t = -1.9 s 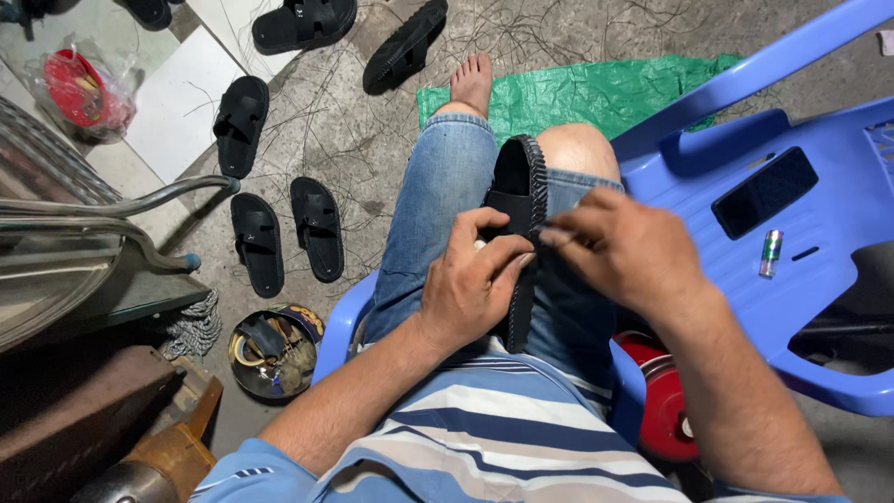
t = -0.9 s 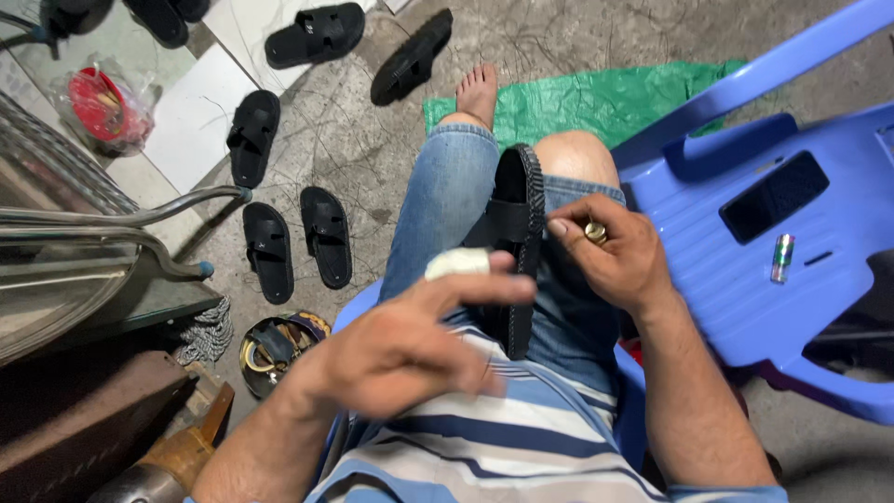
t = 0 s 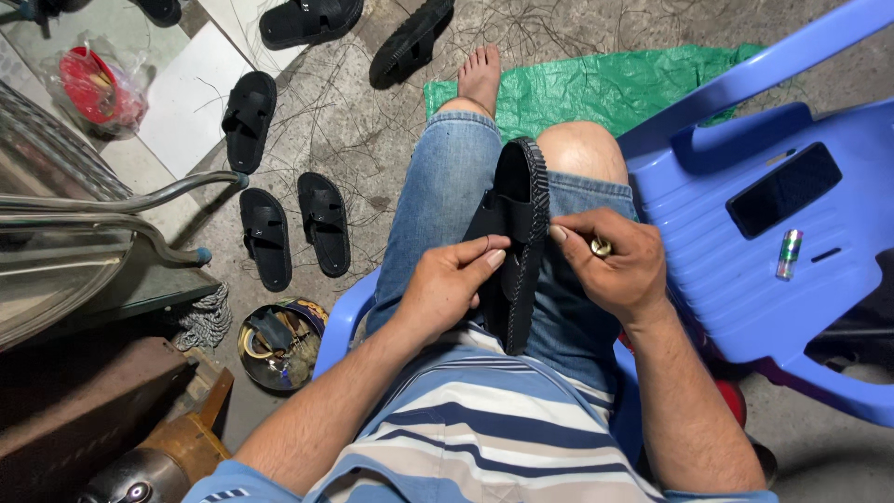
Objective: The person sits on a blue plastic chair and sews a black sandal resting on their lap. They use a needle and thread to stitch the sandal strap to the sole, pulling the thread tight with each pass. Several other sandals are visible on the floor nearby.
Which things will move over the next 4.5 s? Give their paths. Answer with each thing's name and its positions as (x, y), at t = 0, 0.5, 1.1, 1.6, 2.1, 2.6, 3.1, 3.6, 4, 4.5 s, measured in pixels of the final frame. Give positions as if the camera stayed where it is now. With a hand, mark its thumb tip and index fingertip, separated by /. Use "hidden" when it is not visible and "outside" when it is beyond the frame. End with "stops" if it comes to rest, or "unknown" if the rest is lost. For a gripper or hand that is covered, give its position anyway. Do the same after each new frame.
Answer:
brass-handled stitching awl: (601, 247) (671, 314) (581, 216) (585, 217) (571, 209) (564, 211) (561, 210) hidden hidden hidden
thin black thread: (489, 240) (399, 269) hidden hidden hidden hidden hidden hidden hidden hidden
left hand: (498, 256)/(503, 241) (331, 269)/(344, 273) (528, 265)/(521, 171) (531, 252)/(533, 177) (541, 252)/(539, 176) (486, 268)/(472, 217) (504, 318)/(510, 304) (497, 266)/(492, 247) (517, 254)/(488, 239) (517, 246)/(494, 237)
right hand: (554, 224)/(553, 216) (634, 303)/(625, 283) (589, 254)/(558, 219) (578, 255)/(548, 220) (567, 229)/(546, 214) (559, 233)/(551, 222) (566, 238)/(561, 225) (567, 238)/(562, 229) (571, 221)/(552, 225) (563, 224)/(563, 222)

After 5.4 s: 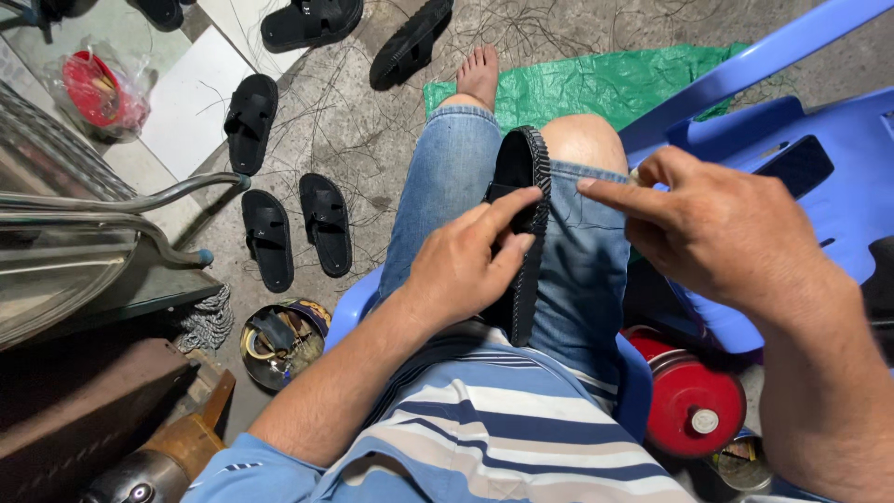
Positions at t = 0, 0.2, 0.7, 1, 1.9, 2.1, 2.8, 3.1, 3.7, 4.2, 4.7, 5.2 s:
brass-handled stitching awl: (622, 183) (616, 185) (632, 212) (602, 231) (843, 204) (585, 223) (603, 216) (598, 226) (609, 225) (589, 214) (580, 191) (561, 185)
thin black thread: (573, 212) (572, 222) (562, 211) (547, 222) (501, 238) (487, 243) (468, 219) (494, 239) (474, 240) hidden hidden hidden
left hand: (525, 241)/(538, 191) (547, 242)/(552, 210) (534, 217)/(540, 208) (531, 215)/(538, 206) (493, 256)/(490, 235) (479, 262)/(480, 238) (473, 240)/(489, 244) (496, 251)/(485, 235) (442, 254)/(454, 240) (449, 195)/(456, 176) (520, 190)/(524, 183) (510, 215)/(510, 189)
right hand: (640, 218)/(590, 180) (628, 226)/(579, 185) (565, 222)/(570, 179) (559, 228)/(561, 227) (744, 166)/(768, 132) (577, 224)/(579, 198) (558, 209)/(558, 205) (551, 215)/(551, 210) (570, 215)/(567, 205) (611, 240)/(575, 203) (574, 234)/(544, 198) (563, 210)/(555, 198)

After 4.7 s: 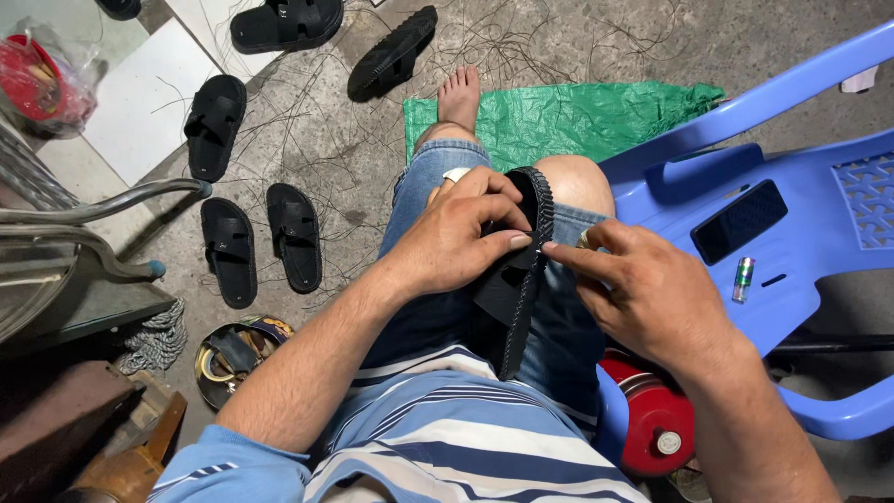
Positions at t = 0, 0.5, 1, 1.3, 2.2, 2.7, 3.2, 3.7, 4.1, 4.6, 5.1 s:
brass-handled stitching awl: (581, 245) (563, 239) hidden hidden hidden hidden (630, 268) (592, 276) outside (603, 251) (603, 277)
thin black thread: hidden hidden hidden hidden hidden hidden (589, 263) (548, 272) (520, 277) (561, 247) (504, 302)
left hand: (523, 241)/(526, 233) (511, 266)/(513, 240) (475, 331)/(479, 327) (533, 311)/(542, 306) (515, 282)/(489, 268) (508, 287)/(500, 267) (542, 274)/(547, 261) (530, 280)/(536, 271) (511, 292)/(513, 273) (501, 368)/(516, 371) (493, 299)/(484, 295)
right hand: (573, 286)/(545, 250) (565, 264)/(557, 251) (569, 260)/(553, 253) (567, 257)/(555, 253) (556, 246)/(552, 258) (605, 261)/(564, 247) (590, 303)/(564, 227) (565, 271)/(565, 262) (672, 257)/(665, 212) (563, 244)/(562, 238) (558, 258)/(560, 249)

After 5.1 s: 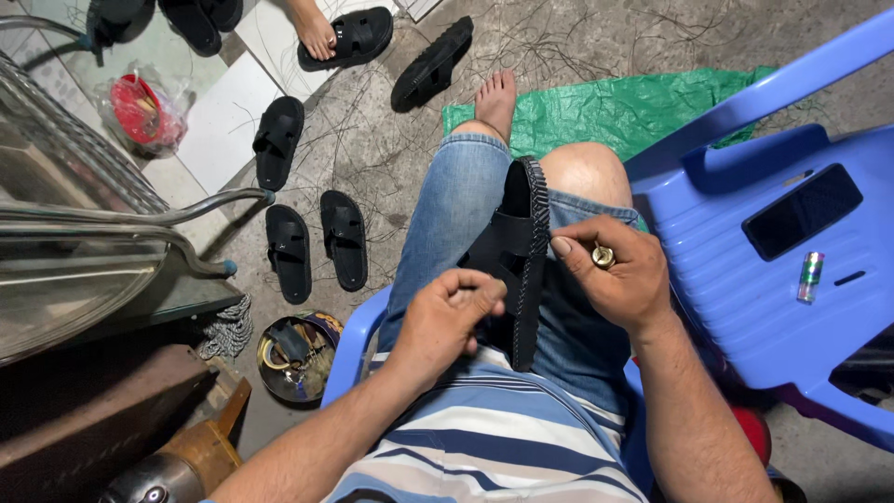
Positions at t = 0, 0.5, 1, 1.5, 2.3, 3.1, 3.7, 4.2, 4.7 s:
black sandal: (514, 261) (514, 261) (514, 261) (531, 246) (533, 232) (547, 231) (549, 242) (532, 242) (523, 239)
brass-handled stitching awl: (602, 256) (603, 259) (695, 319) (777, 289) (819, 201) (693, 241) (626, 264) (604, 269) (604, 262)
thin black thread: (506, 282) (510, 273) hidden hidden hidden hidden hidden hidden (497, 200)
left hand: (495, 280)/(491, 279) (494, 286)/(500, 277) (334, 214)/(325, 211) (534, 222)/(514, 240) (525, 207)/(526, 202) (534, 199)/(535, 194) (537, 230)/(532, 218) (521, 224)/(515, 209) (497, 186)/(501, 175)
right hand: (556, 238)/(557, 229) (557, 232)/(558, 228) (661, 310)/(663, 295) (742, 282)/(757, 261) (778, 187)/(868, 195) (671, 211)/(703, 183) (580, 246)/(592, 227) (551, 258)/(565, 233) (564, 243)/(565, 226)

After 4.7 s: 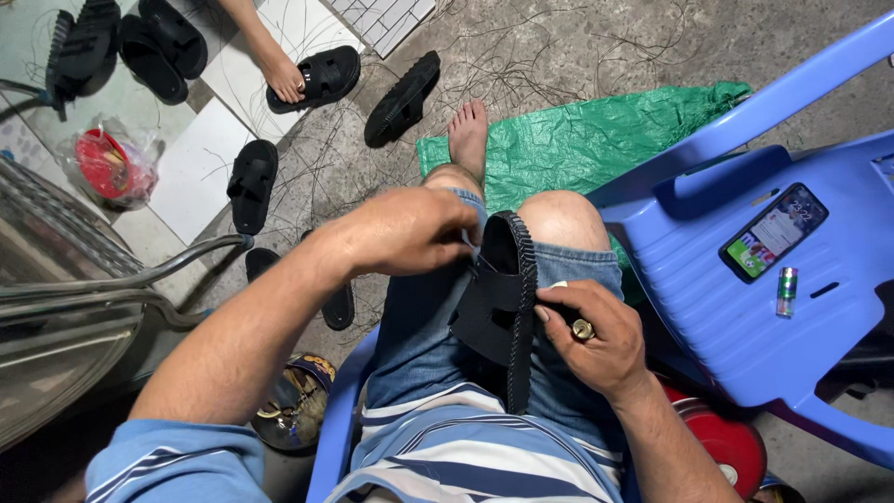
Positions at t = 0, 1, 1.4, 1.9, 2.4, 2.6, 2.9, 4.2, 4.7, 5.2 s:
black sandal: (500, 307) (502, 311) (505, 310) (508, 311) (513, 308) (516, 302) (514, 293) (507, 312) (515, 311) (517, 311)
brass-handled stitching awl: (581, 328) (573, 290) (573, 280) (574, 278) (571, 284) (572, 277) (563, 271) (561, 286) stops
thin black thread: (472, 258) (428, 265) (411, 267) (411, 267) (411, 267) (411, 267) (411, 267) (532, 264) (404, 275) (412, 278)
left hand: (469, 255)/(473, 241) (512, 329)/(509, 241) (521, 323)/(508, 242) (521, 319)/(513, 245) (534, 321)/(529, 244) (540, 317)/(534, 240) (539, 314)/(530, 235) (515, 265)/(523, 254) (515, 281)/(519, 263) (513, 292)/(498, 282)
right hand: (540, 308)/(540, 292) (585, 326)/(551, 294) (578, 312)/(545, 288) (582, 315)/(544, 284) (581, 319)/(546, 283) (583, 311)/(549, 278) (555, 295)/(541, 274) (554, 309)/(544, 289) (553, 309)/(548, 289) (550, 303)/(548, 282)

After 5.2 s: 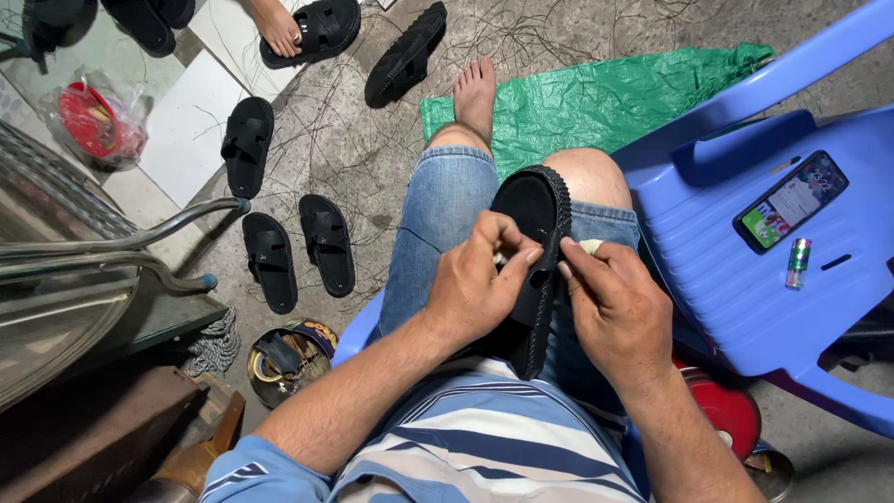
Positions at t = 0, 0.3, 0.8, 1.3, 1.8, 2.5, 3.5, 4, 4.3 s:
black sandal: (531, 271) (530, 271) (528, 275) (522, 278) (528, 280) (528, 291) (514, 277) stops
brass-handled stitching awl: (584, 249) (582, 249) (610, 261) (637, 252) (652, 247) (637, 274) (621, 262) (614, 260) (611, 262)
thin black thread: (419, 238) (417, 236) (492, 258) (585, 284) (591, 246) (571, 251) (494, 235) (560, 253) (555, 252)
left hand: (527, 251)/(512, 241) (526, 252)/(528, 235) (501, 256)/(566, 220) (567, 293)/(572, 233) (579, 281)/(576, 238) (563, 261)/(572, 251) (488, 261)/(507, 228) (439, 192)/(459, 218) (517, 223)/(530, 195)
right hand: (566, 263)/(564, 242) (566, 266)/(563, 246) (612, 292)/(586, 246) (651, 295)/(608, 242) (668, 293)/(625, 240) (583, 259)/(585, 234) (610, 272)/(619, 241) (575, 254)/(574, 249) (572, 254)/(567, 249)

